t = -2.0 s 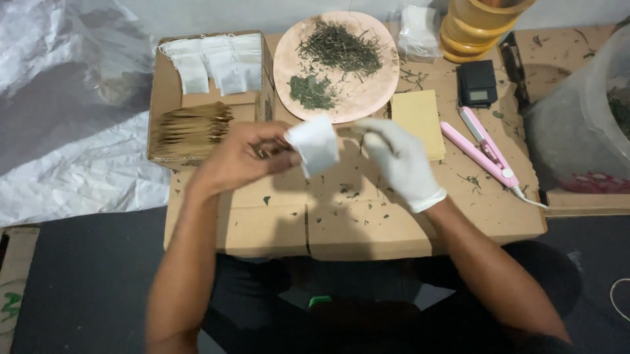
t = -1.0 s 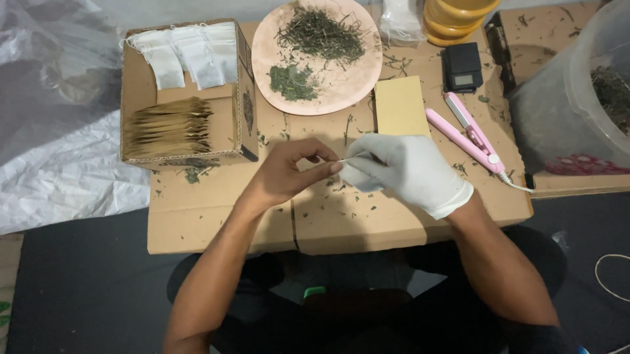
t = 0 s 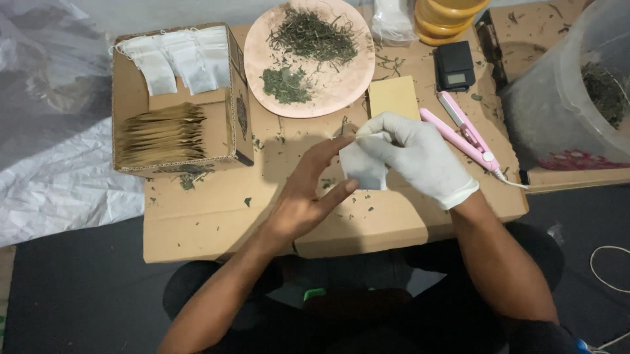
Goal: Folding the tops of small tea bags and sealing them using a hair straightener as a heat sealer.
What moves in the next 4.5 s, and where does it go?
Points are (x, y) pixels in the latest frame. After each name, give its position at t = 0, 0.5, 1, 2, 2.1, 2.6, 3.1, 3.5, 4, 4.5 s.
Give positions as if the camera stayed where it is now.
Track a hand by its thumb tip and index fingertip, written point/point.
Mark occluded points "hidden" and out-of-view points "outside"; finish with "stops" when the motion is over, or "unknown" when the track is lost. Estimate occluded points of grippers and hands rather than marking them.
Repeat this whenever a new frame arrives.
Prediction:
white tea bag: (363, 164) (356, 169) (326, 150) (342, 167) (345, 168) (352, 184) (355, 185) (356, 185) (353, 182) (351, 179)
pink hair straightener: (463, 135) (463, 135) (456, 124) (429, 164) (416, 164) (379, 169) (375, 168) (375, 168) (370, 164) (367, 161)
left hand: (358, 185)/(351, 137) (346, 176)/(339, 129) (319, 160)/(308, 116) (335, 178)/(331, 141) (337, 181)/(337, 145) (344, 182)/(345, 150) (345, 185)/(347, 152) (346, 185)/(347, 151) (342, 182)/(343, 146) (340, 179)/(338, 142)
right hand: (370, 143)/(362, 140) (361, 154)/(357, 146) (437, 130)/(475, 137) (438, 182)/(423, 155) (428, 186)/(407, 153) (394, 188)/(378, 154) (388, 185)/(370, 151) (387, 182)/(369, 154) (383, 178)/(369, 149) (379, 176)/(364, 142)

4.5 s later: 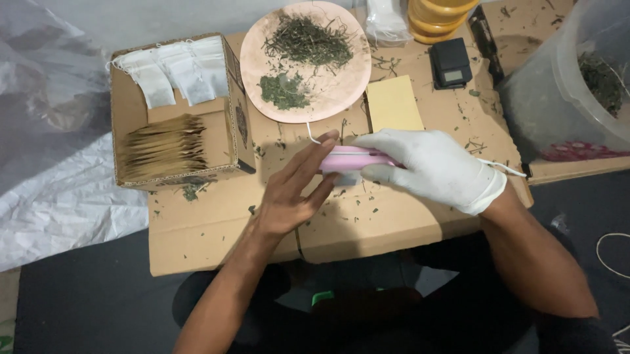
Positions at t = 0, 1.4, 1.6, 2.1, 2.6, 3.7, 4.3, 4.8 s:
left hand: (337, 178)/(333, 142) (331, 172)/(331, 164) (332, 173)/(330, 160) (334, 172)/(341, 159) (338, 174)/(347, 167) (327, 170)/(331, 166) (324, 172)/(320, 169) (328, 175)/(338, 168)
right hand: (375, 173)/(359, 139) (360, 165)/(346, 132) (356, 164)/(343, 136) (348, 162)/(348, 143) (353, 163)/(342, 141) (360, 165)/(346, 136) stops

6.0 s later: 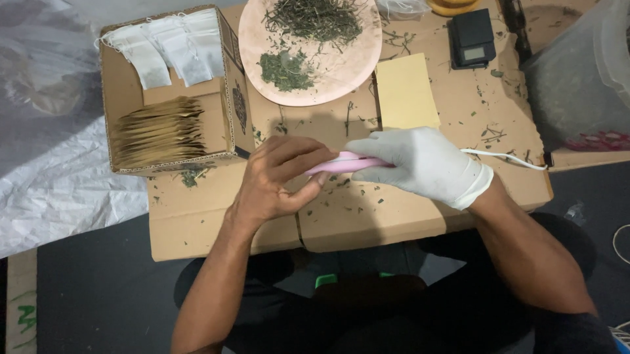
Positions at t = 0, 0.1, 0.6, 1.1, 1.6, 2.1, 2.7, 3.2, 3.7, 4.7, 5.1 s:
white tea bag: hidden hidden (345, 177) hidden hidden hidden (338, 160) (329, 161) stops
pink hair straightener: (352, 163) (353, 163) (352, 163) (354, 167) (353, 168) (350, 166) (353, 144) stops
left hand: (319, 175)/(330, 156) (319, 175)/(330, 156) (327, 172)/(346, 171) (326, 180)/(347, 167) (329, 180)/(338, 163) (328, 180)/(326, 148) (327, 165)/(326, 142) (333, 168)/(333, 160) (334, 169)/(331, 170) stops
right hand: (370, 177)/(346, 148) (370, 177)/(347, 147) (359, 178)/(349, 154) (357, 180)/(350, 161) (362, 181)/(350, 160) (362, 180)/(349, 158) (359, 168)/(352, 138) stops

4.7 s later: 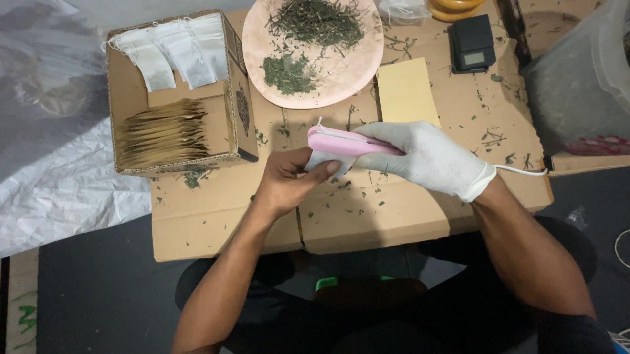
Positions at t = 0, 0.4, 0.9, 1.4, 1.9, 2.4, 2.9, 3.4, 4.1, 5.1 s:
left hand: (336, 169)/(329, 177) (335, 168)/(330, 174) (336, 168)/(334, 164) (335, 169)/(336, 160) (333, 171)/(335, 160) (335, 169)/(337, 160) (338, 164)/(339, 167) (335, 163)/(336, 166) (336, 162)/(338, 164) (334, 153)/(336, 163)

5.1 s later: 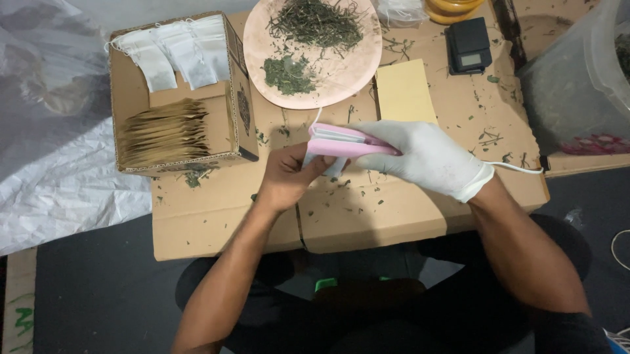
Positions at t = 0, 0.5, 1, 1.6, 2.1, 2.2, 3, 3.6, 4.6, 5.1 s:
white tea bag: (327, 162) (283, 127) (278, 128) (281, 127) (285, 126) (286, 125) (289, 125) (291, 125) (325, 157) (329, 155)
pink hair straightener: (354, 144) (373, 118) (334, 159) (333, 167) (340, 180) stops
kraft paper envelope: (406, 92) (406, 92) (406, 92) (406, 92) (406, 92) (406, 92) (406, 92) (405, 102) (351, 133) (332, 155)
left hand: (335, 153)/(337, 163) (292, 130)/(299, 127) (285, 124)/(292, 130) (289, 124)/(294, 131) (292, 125)/(298, 129) (293, 126)/(301, 127) (296, 122)/(303, 128) (297, 124)/(303, 129) (330, 156)/(332, 156) (329, 162)/(334, 159)
right hand: (358, 168)/(353, 129) (378, 138)/(374, 104) (341, 179)/(346, 150) (334, 184)/(340, 151) (394, 137)/(399, 90) (402, 148)/(404, 90) (417, 129)/(410, 121) (416, 126)/(413, 123) (385, 121)/(380, 116) (366, 129)/(357, 110)

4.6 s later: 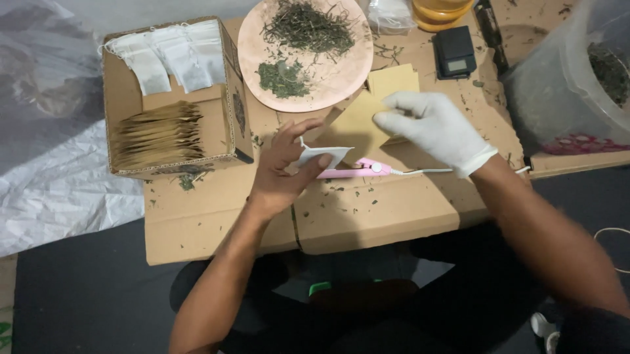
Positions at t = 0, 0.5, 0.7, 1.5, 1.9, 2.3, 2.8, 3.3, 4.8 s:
white tea bag: (323, 157) (327, 157) (325, 158) (334, 144) (389, 102) (348, 112) (363, 148) hidden (343, 143)
kraft paper envelope: (356, 128) (344, 147) (346, 147) (335, 143) (322, 147) (325, 161) (315, 145) (321, 147) (322, 148)
left hand: (328, 157)/(330, 156) (327, 162)/(332, 160) (328, 163)/(333, 159) (320, 156)/(328, 153) (297, 141)/(298, 150) (300, 143)/(303, 151) (287, 132)/(299, 128) (336, 147)/(318, 137) (323, 147)/(323, 155)
right hand: (380, 124)/(375, 119) (362, 131)/(353, 113) (346, 152)/(332, 98) (353, 136)/(348, 125) (401, 102)/(387, 96) (365, 151)/(351, 122) (357, 137)/(359, 141) (343, 154)/(354, 152) (329, 166)/(336, 148)

